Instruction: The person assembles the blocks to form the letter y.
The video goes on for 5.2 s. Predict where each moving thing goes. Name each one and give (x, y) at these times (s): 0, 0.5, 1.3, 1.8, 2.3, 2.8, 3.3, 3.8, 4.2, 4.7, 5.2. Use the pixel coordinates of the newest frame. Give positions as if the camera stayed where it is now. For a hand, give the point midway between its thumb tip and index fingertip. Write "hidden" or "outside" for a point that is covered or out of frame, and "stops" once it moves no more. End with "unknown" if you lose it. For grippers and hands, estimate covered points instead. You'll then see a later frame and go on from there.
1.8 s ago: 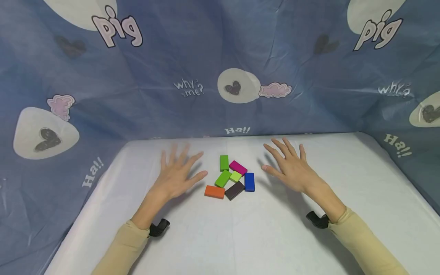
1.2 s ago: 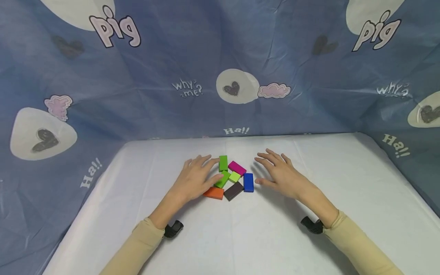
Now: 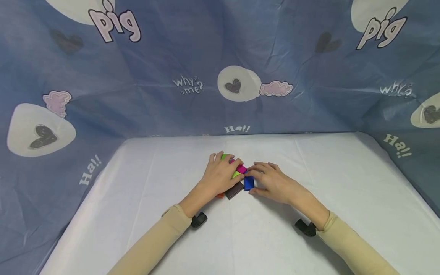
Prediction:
blue block: (249, 183) (249, 182) (254, 180) (257, 178) (259, 176) (261, 172) (268, 161) (273, 153) stops
magenta block: (239, 167) (240, 167) (241, 167) (241, 169) (242, 169) (242, 170) (242, 170) (243, 169) (244, 168) (251, 166) (260, 171)
left hand: (238, 170) (238, 170) (238, 168) (238, 168) (240, 169) (239, 169) (239, 169) (240, 169) (242, 167) (250, 165) (257, 171)
right hand: (244, 184) (245, 184) (249, 182) (253, 179) (254, 178) (256, 172) (263, 162) (267, 153) stops

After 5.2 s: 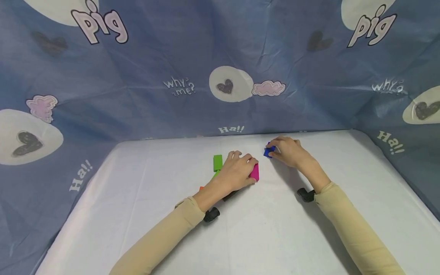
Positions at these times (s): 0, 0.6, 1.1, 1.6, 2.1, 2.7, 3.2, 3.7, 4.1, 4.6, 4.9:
magenta block: (254, 172) (258, 170) (262, 170) (263, 169) (266, 167) (266, 165) stops
left hand: (252, 171) (256, 168) (260, 170) (260, 169) (261, 166) (262, 164) (262, 164) (257, 162) (245, 166) (231, 170) (226, 173)

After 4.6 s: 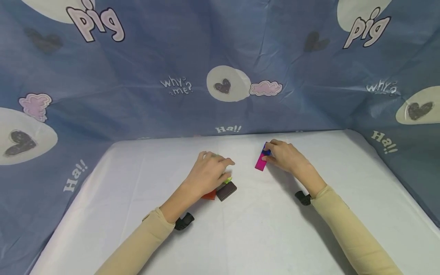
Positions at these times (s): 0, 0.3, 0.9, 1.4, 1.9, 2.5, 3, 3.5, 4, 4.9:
left hand: (228, 170) (223, 172) (223, 173) (223, 173) (223, 174) (224, 174) (226, 181) stops

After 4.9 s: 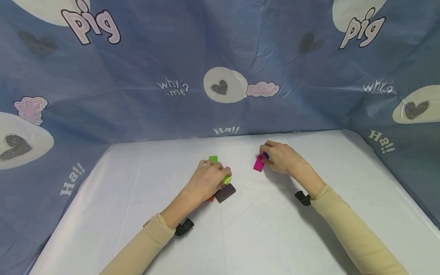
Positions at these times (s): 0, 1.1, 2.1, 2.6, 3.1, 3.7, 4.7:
small lime-yellow block: (227, 180) (239, 177) (247, 175) (249, 175) (250, 174) stops
left hand: (222, 181) (233, 178) (242, 174) (243, 174) (244, 172) stops

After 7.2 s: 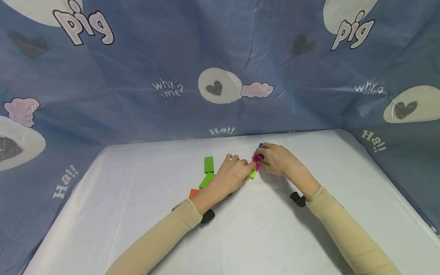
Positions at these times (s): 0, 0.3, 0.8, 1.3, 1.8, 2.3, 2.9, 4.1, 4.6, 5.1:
left hand: (246, 171) (246, 171) (247, 173) (249, 173) (251, 175) (250, 175) (251, 174) (236, 172) (225, 171) (219, 168)

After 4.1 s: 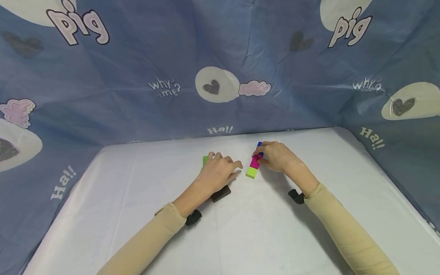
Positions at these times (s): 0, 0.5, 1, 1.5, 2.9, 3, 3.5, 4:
left hand: (235, 171) (223, 171) (217, 167) (209, 166) (205, 164) (204, 164) (200, 163) (200, 162)

